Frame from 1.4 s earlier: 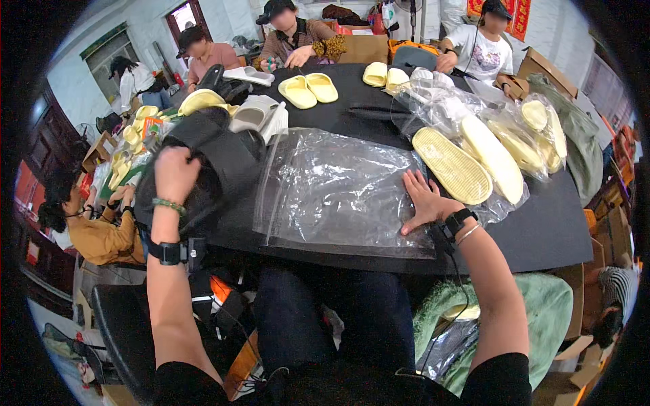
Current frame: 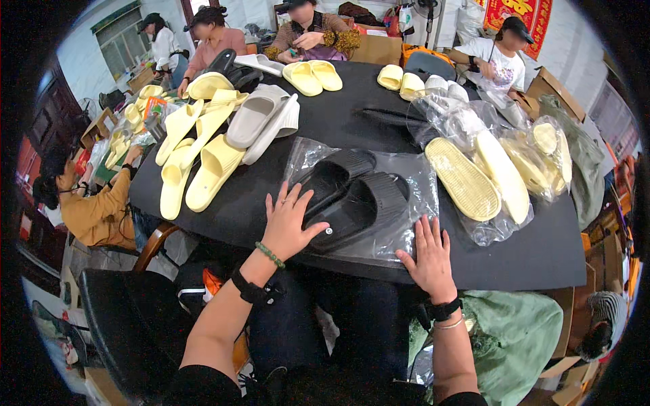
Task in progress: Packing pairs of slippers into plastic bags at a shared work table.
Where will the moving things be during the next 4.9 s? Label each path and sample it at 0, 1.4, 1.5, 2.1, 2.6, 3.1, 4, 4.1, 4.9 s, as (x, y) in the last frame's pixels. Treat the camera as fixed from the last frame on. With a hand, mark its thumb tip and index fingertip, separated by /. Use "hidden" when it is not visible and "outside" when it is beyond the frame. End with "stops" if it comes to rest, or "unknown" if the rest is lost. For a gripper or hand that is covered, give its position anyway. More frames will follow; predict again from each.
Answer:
pair of black slippers: (350, 198) (335, 196) (332, 196) (294, 145) (316, 102) stops
left hand: (325, 226)/(309, 191) (334, 197)/(323, 194) (332, 197)/(321, 194) (316, 136)/(312, 130) (354, 186)/(351, 163) (333, 227)/(331, 201) (350, 240)/(350, 213) stops
right hand: (398, 252)/(422, 222) (399, 252)/(420, 223) (399, 252)/(420, 223) (399, 252)/(422, 223) (398, 252)/(421, 223) (399, 252)/(422, 223) (402, 252)/(424, 225) (412, 249)/(431, 223) (523, 210)/(515, 210)

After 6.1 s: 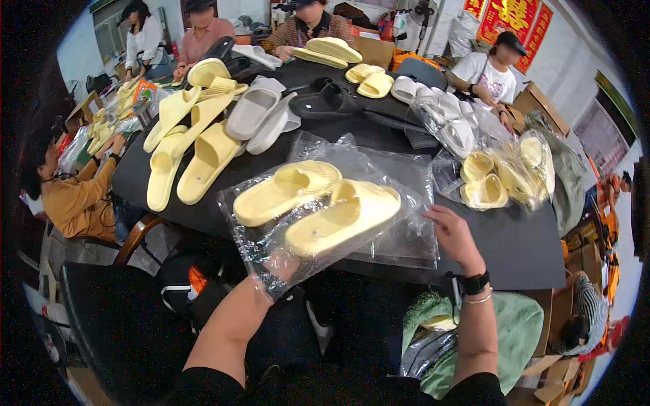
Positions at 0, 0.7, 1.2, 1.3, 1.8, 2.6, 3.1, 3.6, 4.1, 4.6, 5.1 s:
pair of pale yellow slippers: (317, 206) (326, 208) (332, 209) (334, 209) (359, 195) (355, 197) (357, 197) stops
clear plastic bag: (325, 215) (332, 216) (332, 214) (334, 214) (352, 201) stops
left hand: (321, 213)/(343, 206) (342, 229)/(346, 207) (334, 236)/(340, 213) (342, 240)/(344, 212) (346, 235)/(346, 203) (322, 235)/(323, 212) (300, 173)/(297, 184) (309, 170)/(298, 151) (284, 151)/(299, 166) (319, 198)/(331, 172) (368, 201)/(362, 189)
right hand: (438, 224)/(427, 212) (424, 229)/(425, 216) (396, 168)/(399, 178) (395, 171)/(401, 180) (430, 174)/(430, 179) unknown

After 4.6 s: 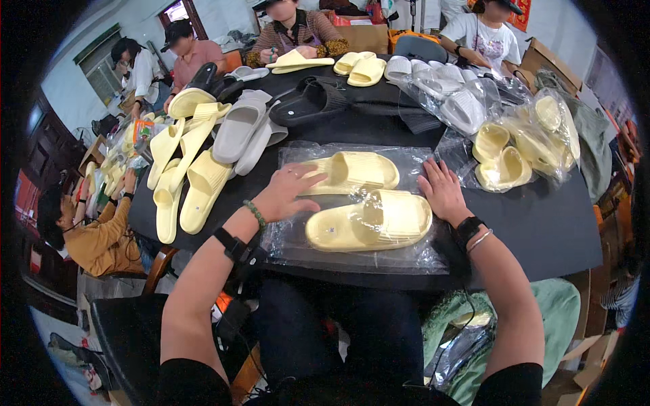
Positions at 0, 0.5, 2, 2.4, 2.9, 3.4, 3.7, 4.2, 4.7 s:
pair of pale yellow slippers: (359, 198) (362, 199) (331, 198) stops
left hand: (315, 208)/(324, 177) (368, 202)/(361, 190) (339, 199)/(322, 196) (342, 198)/(328, 193) (349, 197)/(335, 188) unknown
right hand: (420, 179)/(429, 163) (421, 179)/(429, 162) (416, 180)/(425, 159) (424, 180)/(435, 149) (412, 248)/(426, 216) (417, 244)/(429, 215) stops

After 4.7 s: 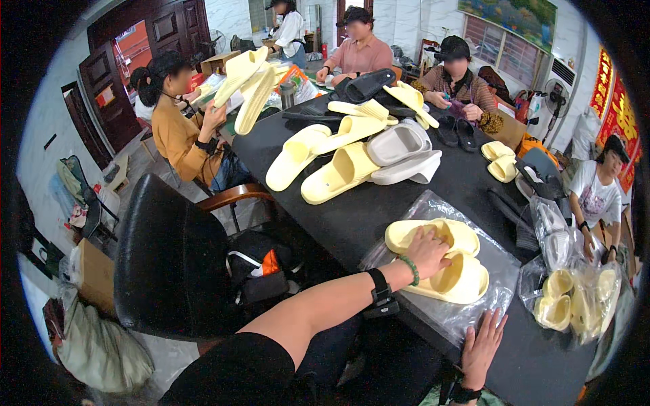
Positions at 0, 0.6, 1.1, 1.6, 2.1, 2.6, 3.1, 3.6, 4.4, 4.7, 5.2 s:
pair of pale yellow slippers: (440, 259) (439, 258) (439, 257) (440, 256) (443, 258) (464, 273) (441, 257) (439, 258) (390, 90) (346, 104) (346, 104)
left hand: (450, 263)/(443, 250) (448, 265)/(441, 252) (447, 263)/(439, 249) (447, 262)/(438, 248) (446, 263)/(441, 249) (550, 227)/(555, 206) (444, 258)/(442, 242) (449, 262)/(440, 250) (397, 105)/(390, 101) (409, 192)/(407, 170) (418, 300)/(436, 273)

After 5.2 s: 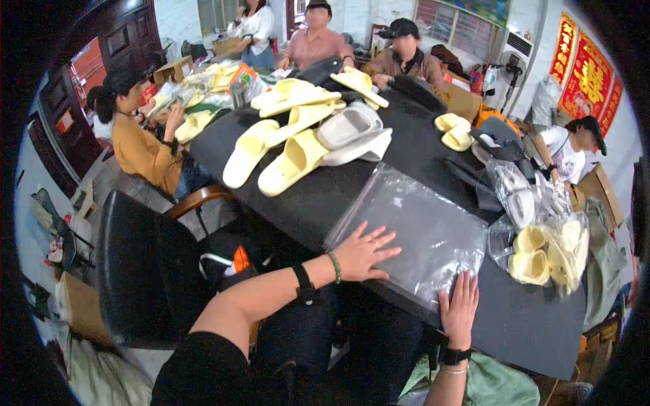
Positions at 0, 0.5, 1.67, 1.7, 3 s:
right hand: (441, 296)/(464, 278) (440, 298)/(464, 281) (432, 296)/(455, 277) (432, 296)/(455, 277) (530, 294)/(570, 268)

